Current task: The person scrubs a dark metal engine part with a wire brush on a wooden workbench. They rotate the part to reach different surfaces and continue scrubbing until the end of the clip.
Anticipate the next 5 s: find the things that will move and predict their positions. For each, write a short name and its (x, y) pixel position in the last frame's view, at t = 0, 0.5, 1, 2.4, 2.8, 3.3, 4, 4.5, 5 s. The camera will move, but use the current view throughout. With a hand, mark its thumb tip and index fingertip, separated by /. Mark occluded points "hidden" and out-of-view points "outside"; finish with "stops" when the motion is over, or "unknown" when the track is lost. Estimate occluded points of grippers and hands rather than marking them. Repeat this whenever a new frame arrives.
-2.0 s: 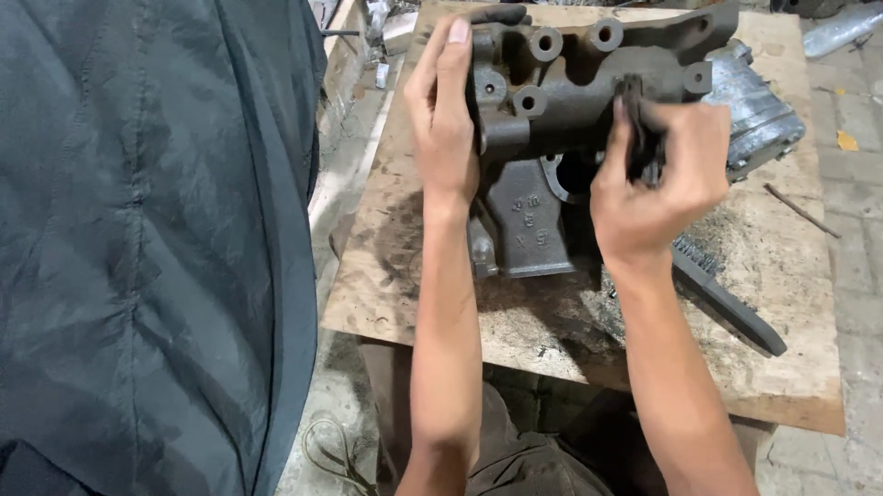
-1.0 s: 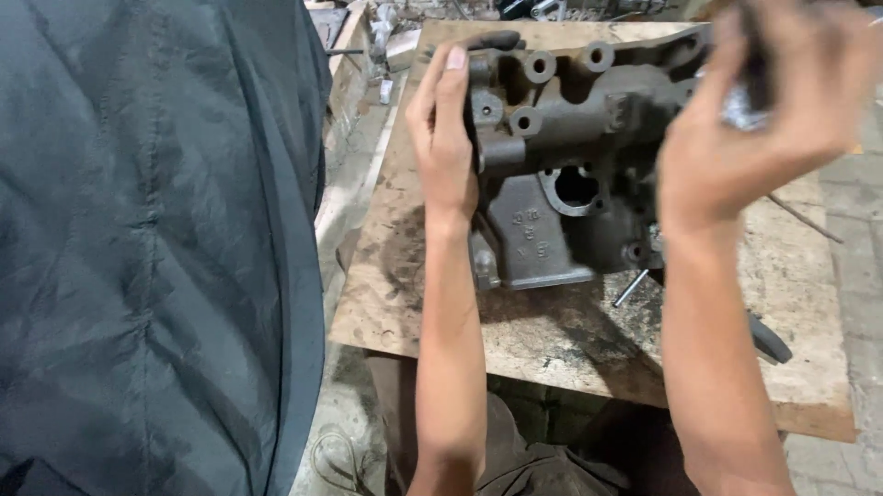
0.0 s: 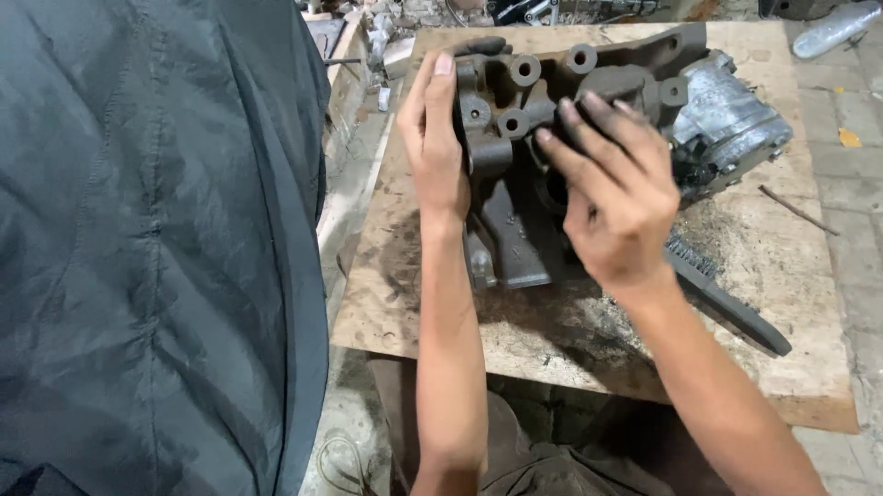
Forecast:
dark metal engine casing: (563, 157) (555, 160) (565, 156) (558, 150) (564, 147) (576, 148) (591, 148) (580, 149) (567, 155)
folded dark sandpaper: (586, 117) (578, 114) (575, 123) (579, 75) (597, 91) (611, 186) (626, 194) (618, 197) (654, 9)
left hand: (446, 74)/(440, 43) (446, 75)/(439, 46) (446, 73)/(453, 35) (447, 65)/(446, 41) (450, 65)/(444, 41) (450, 58)/(487, 37) (459, 61)/(498, 45) (458, 55)/(486, 27) (448, 68)/(443, 40)
right hand: (555, 140)/(544, 134) (580, 144)/(548, 124) (559, 141)/(546, 101) (600, 119)/(564, 80) (604, 126)/(579, 96) (602, 215)/(596, 188) (621, 220)/(610, 196) (615, 224)/(607, 200) (659, 20)/outside

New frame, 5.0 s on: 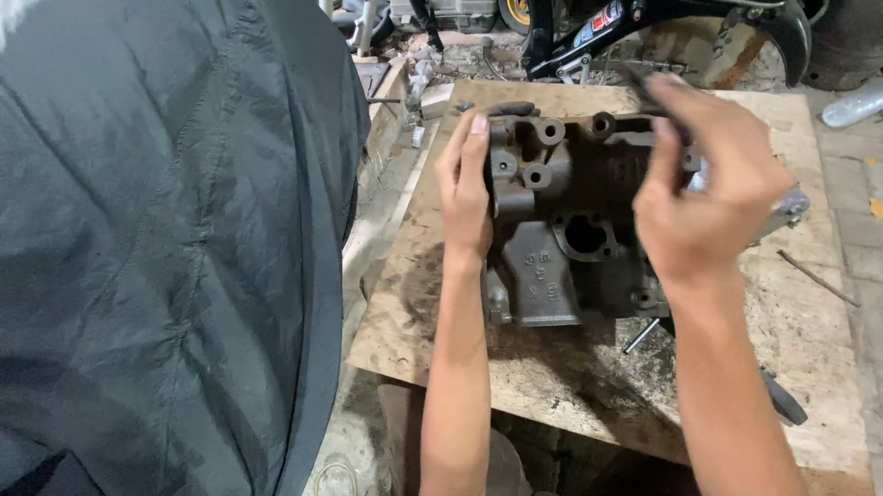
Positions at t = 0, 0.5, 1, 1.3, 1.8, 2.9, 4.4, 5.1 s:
dark metal engine casing: (582, 209) (573, 210) (556, 215) (558, 215) (573, 211) (540, 220) (619, 211) (615, 205)
folded dark sandpaper: (660, 99) (578, 112) (554, 110) (552, 109) (551, 100) (495, 120) (524, 111) (535, 121)
left hand: (481, 129)/(478, 102) (482, 120)/(505, 118) (480, 121)/(490, 91) (481, 124)/(489, 92) (473, 121)/(485, 92) (439, 130)/(477, 101) (421, 138)/(472, 108) (418, 141)/(475, 120)
right hand: (663, 109)/(653, 87) (603, 137)/(551, 130) (559, 131)/(533, 117) (573, 126)/(535, 119) (597, 107)/(551, 83) (553, 144)/(497, 130) (454, 153)/(474, 104) (439, 172)/(474, 156)

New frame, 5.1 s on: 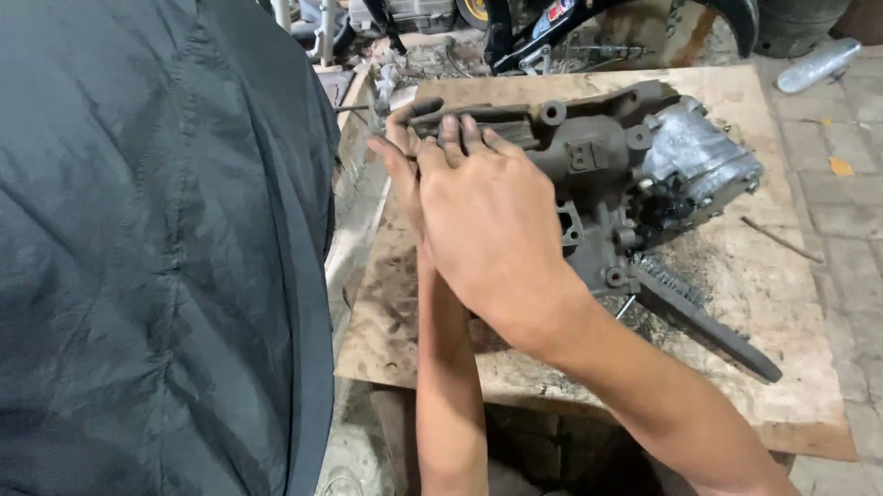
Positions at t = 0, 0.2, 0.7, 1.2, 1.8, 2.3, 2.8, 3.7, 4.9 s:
dark metal engine casing: (573, 200) (581, 202) (574, 205) (547, 203) (532, 234) (535, 224) (538, 210) (547, 208) (548, 208)
folded dark sandpaper: (486, 127) (487, 114) (489, 127) (622, 86) (461, 139) (471, 136) (583, 115) (669, 50) (555, 102)
left hand: (379, 154)/(433, 130) (385, 146)/(436, 125) (382, 151)/(430, 120) (381, 152)/(434, 115) (384, 154)/(430, 117) (379, 151)/(430, 118) (400, 147)/(446, 120) (401, 150)/(409, 127) (401, 148)/(452, 124)
right hand: (399, 182)/(434, 164) (413, 150)/(429, 121) (439, 161)/(433, 139) (611, 93)/(564, 51) (463, 140)/(422, 123) (469, 139)/(440, 134) (593, 125)/(562, 108) (653, 70)/(619, 51) (542, 98)/(538, 95)

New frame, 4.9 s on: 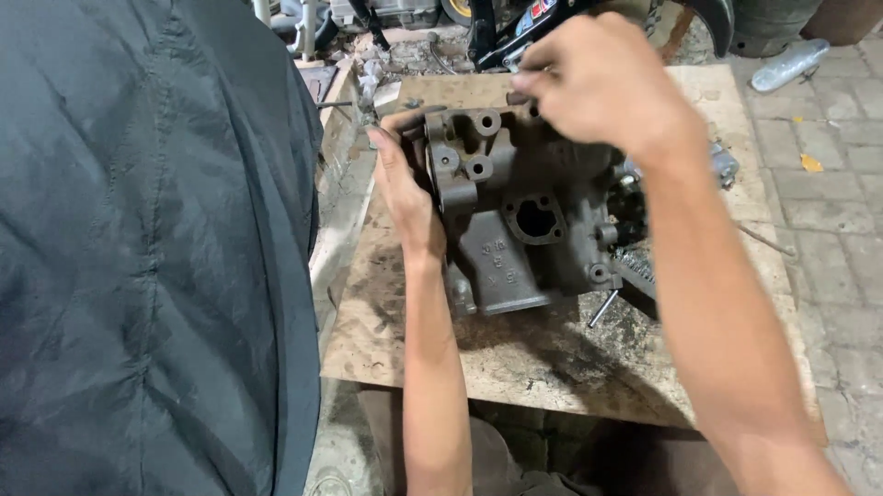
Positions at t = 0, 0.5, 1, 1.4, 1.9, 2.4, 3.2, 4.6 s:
folded dark sandpaper: (531, 85) (569, 76) (611, 66) (644, 142) (623, 225) (619, 234) (621, 240) (611, 213)
left hand: (373, 137)/(426, 110) (376, 140)/(423, 112) (376, 138)/(423, 119) (373, 129)/(443, 106) (379, 131)/(443, 105) (378, 145)/(427, 119) (369, 139)/(426, 103) (364, 138)/(422, 113)
right hand: (518, 82)/(513, 79) (492, 65)/(564, 124) (553, 75)/(559, 97) (640, 112)/(633, 107) (646, 217)/(612, 190) (634, 225)/(617, 184) (601, 266)/(613, 211) (597, 220)/(609, 168)

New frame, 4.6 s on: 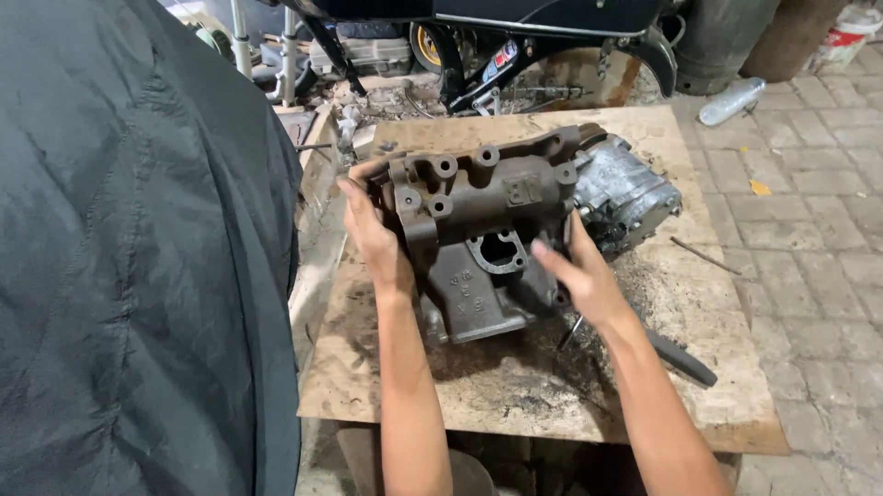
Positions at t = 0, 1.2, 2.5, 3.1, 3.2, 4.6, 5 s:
folded dark sandpaper: (567, 241) (572, 242) (581, 261) (602, 271) (593, 273) (542, 345) (543, 349)
left hand: (333, 182)/(386, 158) (344, 183)/(382, 156) (338, 189)/(388, 154) (369, 199)/(384, 163) (373, 214)/(374, 178) (551, 351)/(551, 327) (535, 347)/(550, 315)
right hand: (554, 248)/(563, 201) (575, 230)/(554, 198) (584, 298)/(569, 308) (625, 265)/(598, 274) (630, 273)/(600, 266) (547, 354)/(541, 339) (550, 358)/(550, 366)

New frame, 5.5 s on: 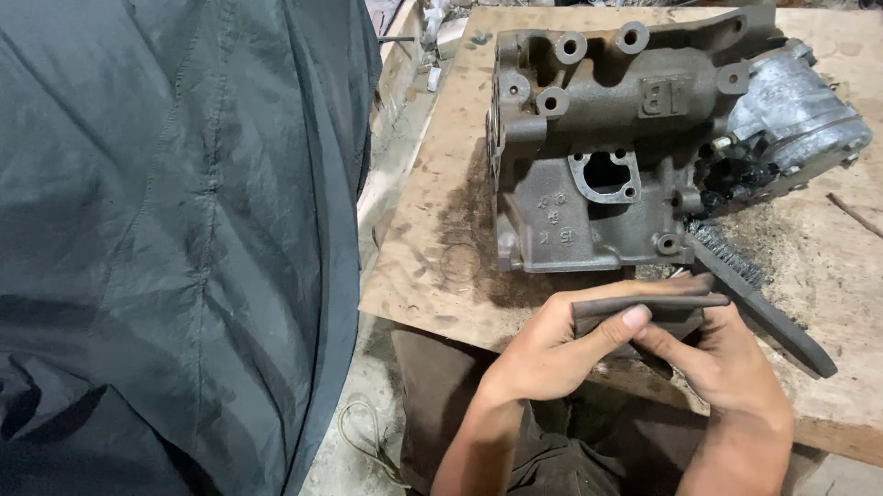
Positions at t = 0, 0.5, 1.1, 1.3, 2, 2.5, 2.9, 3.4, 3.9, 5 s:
folded dark sandpaper: (648, 311) (627, 296) (623, 310) (627, 321) (447, 241) (475, 194) (476, 191) (483, 196) (479, 192) (492, 70)
left hand: (643, 315)/(679, 287) (637, 295)/(667, 268) (608, 320)/(637, 216) (607, 336)/(640, 223) (444, 239)/(463, 205) (473, 208)/(466, 154) (460, 209)/(464, 161) (477, 217)/(470, 165) (438, 204)/(469, 157) (445, 102)/(471, 13)
right hand: (638, 326)/(627, 314) (623, 321)/(632, 300) (634, 331)/(650, 246) (652, 332)/(635, 303) (708, 267)/(757, 229) (655, 260)/(704, 187) (651, 255)/(702, 185) (650, 240)/(702, 177) (634, 243)/(696, 179) (618, 252)/(706, 173)

